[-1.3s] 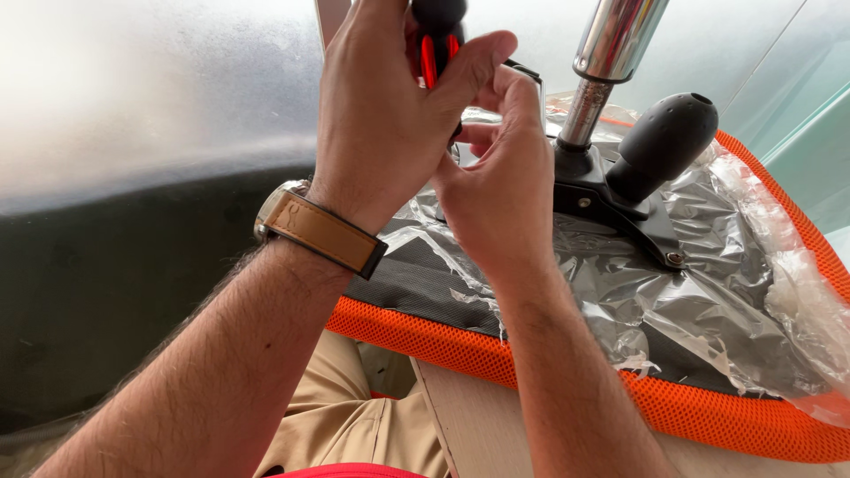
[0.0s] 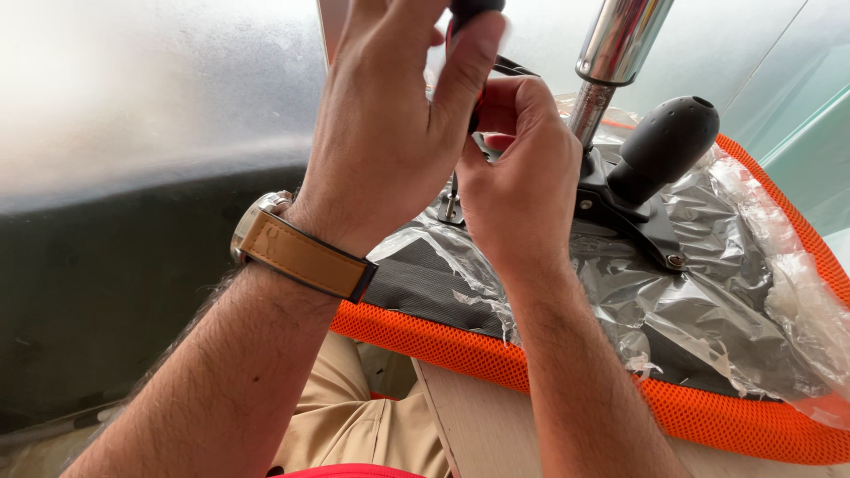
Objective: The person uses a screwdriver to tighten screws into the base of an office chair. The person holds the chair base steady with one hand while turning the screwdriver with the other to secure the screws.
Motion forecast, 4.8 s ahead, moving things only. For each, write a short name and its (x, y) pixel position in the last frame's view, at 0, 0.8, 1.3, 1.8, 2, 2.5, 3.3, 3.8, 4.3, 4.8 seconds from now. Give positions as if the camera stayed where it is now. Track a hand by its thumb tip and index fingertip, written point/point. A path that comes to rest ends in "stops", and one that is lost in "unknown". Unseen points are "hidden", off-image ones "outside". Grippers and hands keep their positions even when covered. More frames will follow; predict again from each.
red and black screwdriver: (469, 86) (444, 69) (442, 70) (448, 85) (452, 77) (467, 82) (463, 77) (328, 198) (373, 196) (401, 220)
left hand: (477, 45)/outside (491, 40)/(456, 11) (471, 38)/outside (487, 36)/outside (511, 62)/outside (527, 81)/outside (483, 94)/(494, 20) (374, 185)/(354, 157) (403, 200)/(386, 169) (414, 244)/(414, 189)
right hand: (451, 122)/(475, 93) (423, 143)/(464, 79) (427, 129)/(488, 36) (425, 138)/(491, 42) (441, 133)/(471, 66) (455, 123)/(482, 53) (434, 155)/(460, 91) (443, 193)/(441, 182) (442, 205)/(449, 193) (441, 201)/(453, 197)

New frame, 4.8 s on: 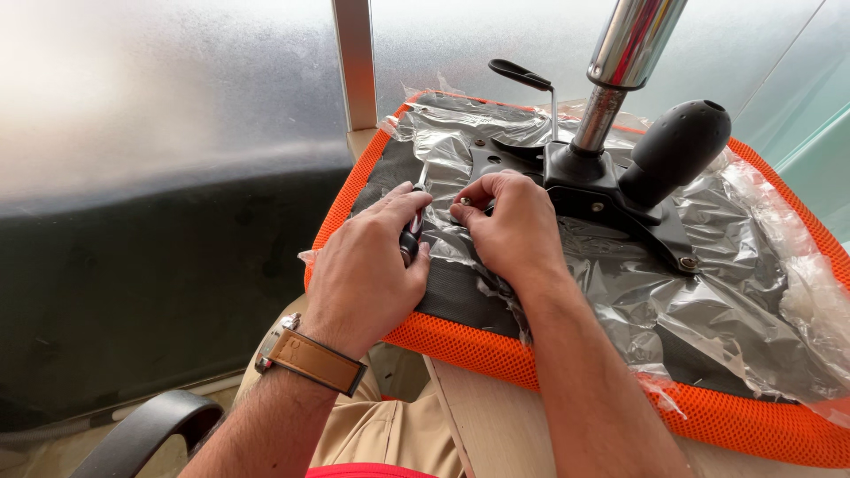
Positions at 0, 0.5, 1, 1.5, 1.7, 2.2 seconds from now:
small metal screw: (464, 202) (466, 189) (524, 250) (521, 249) (520, 249) (548, 244)
right hand: (452, 209)/(463, 205) (473, 176)/(480, 166) (522, 179)/(508, 162) (497, 256)/(503, 234) (522, 262)/(517, 241) (546, 259)/(535, 230)

